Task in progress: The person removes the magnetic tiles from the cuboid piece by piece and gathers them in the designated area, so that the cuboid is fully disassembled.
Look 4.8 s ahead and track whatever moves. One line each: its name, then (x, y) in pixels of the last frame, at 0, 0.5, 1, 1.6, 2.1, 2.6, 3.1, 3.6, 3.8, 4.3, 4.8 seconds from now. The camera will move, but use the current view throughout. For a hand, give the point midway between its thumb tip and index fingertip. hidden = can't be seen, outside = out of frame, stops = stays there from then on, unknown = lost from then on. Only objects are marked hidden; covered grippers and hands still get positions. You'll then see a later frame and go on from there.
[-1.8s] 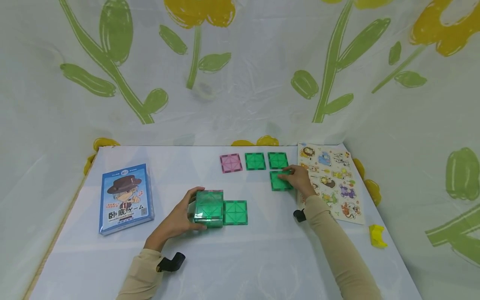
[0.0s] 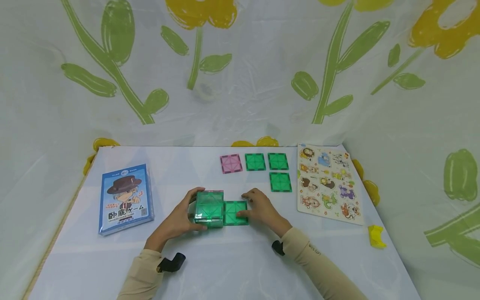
green square magnetic tile: (236, 212) (235, 213) (236, 213) (236, 213) (236, 213) (236, 213) (236, 212) (237, 213) (237, 212) (238, 212) (244, 202)
right hand: (238, 207) (235, 213) (235, 214) (235, 214) (235, 214) (235, 214) (235, 214) (235, 214) (236, 212) (239, 208) (247, 196)

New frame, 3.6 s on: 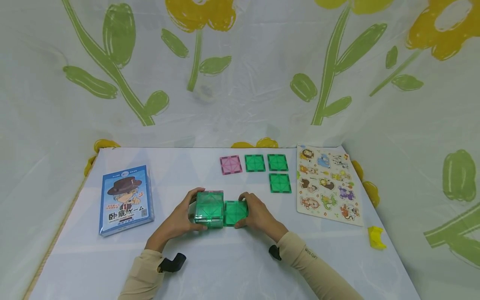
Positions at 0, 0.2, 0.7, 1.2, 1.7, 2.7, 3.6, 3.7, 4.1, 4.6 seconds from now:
green square magnetic tile: (236, 213) (237, 213) (237, 213) (244, 202) (253, 188) (256, 184) stops
right hand: (235, 215) (236, 213) (238, 209) (247, 197) (256, 181) (260, 177) (251, 183) (246, 186) (220, 202) (207, 211)

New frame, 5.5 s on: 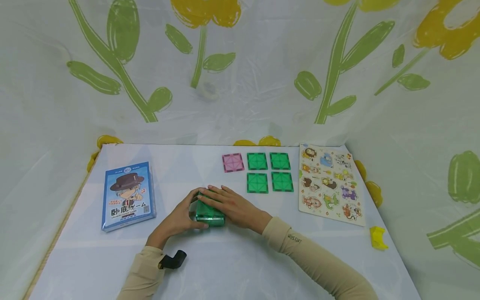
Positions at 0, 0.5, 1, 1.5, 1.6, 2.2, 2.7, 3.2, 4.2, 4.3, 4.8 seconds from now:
green square magnetic tile: (210, 203) (210, 204) (211, 200) (226, 182) (229, 181) (239, 183) (236, 183) stops
right hand: (207, 205) (206, 205) (208, 198) (219, 181) (222, 179) (236, 175) (234, 175) (234, 176) (232, 177) (233, 176) (221, 182)

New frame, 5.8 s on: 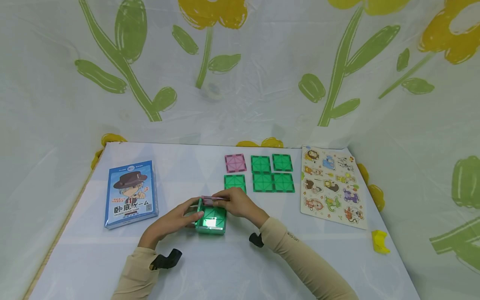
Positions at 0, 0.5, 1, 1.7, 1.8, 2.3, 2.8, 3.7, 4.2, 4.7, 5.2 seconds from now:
pink square magnetic tile: (214, 201) (213, 201) (213, 201) (213, 201) (213, 200) (214, 200) (215, 199) (241, 194) (270, 200) (286, 207) (286, 209)
right hand: (211, 202) (210, 202) (210, 202) (211, 201) (211, 201) (212, 201) (214, 199) (245, 183) (276, 190) (294, 201) (294, 204)

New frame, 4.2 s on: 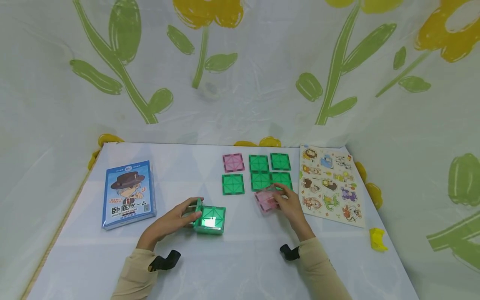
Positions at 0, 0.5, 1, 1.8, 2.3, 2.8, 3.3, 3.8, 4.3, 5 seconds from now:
pink square magnetic tile: (268, 199) (283, 206) stops
right hand: (273, 189) (292, 200) (292, 203) (292, 206) (292, 207) (273, 208) (246, 214) (215, 226) (212, 234) (212, 234)

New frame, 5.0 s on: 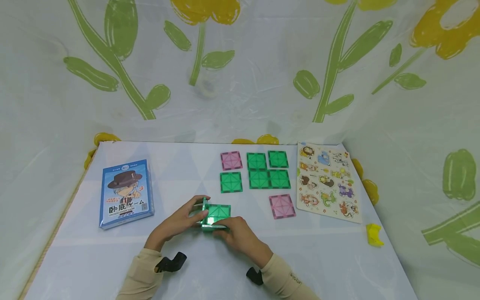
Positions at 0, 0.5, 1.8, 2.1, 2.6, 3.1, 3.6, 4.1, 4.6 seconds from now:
green square magnetic tile: (215, 228) (215, 229) (227, 231) (245, 213) (256, 201) (254, 203) stops
green square magnetic tile: (205, 212) (204, 211) (204, 212) (203, 212) (198, 213) (195, 214) (197, 215) (199, 215) (201, 215)
left hand: (207, 205) (207, 205) (206, 205) (205, 205) (201, 205) (200, 207) (200, 215) stops
right hand: (210, 232) (210, 232) (223, 234) (239, 215) (252, 199) (250, 203) (251, 206) stops

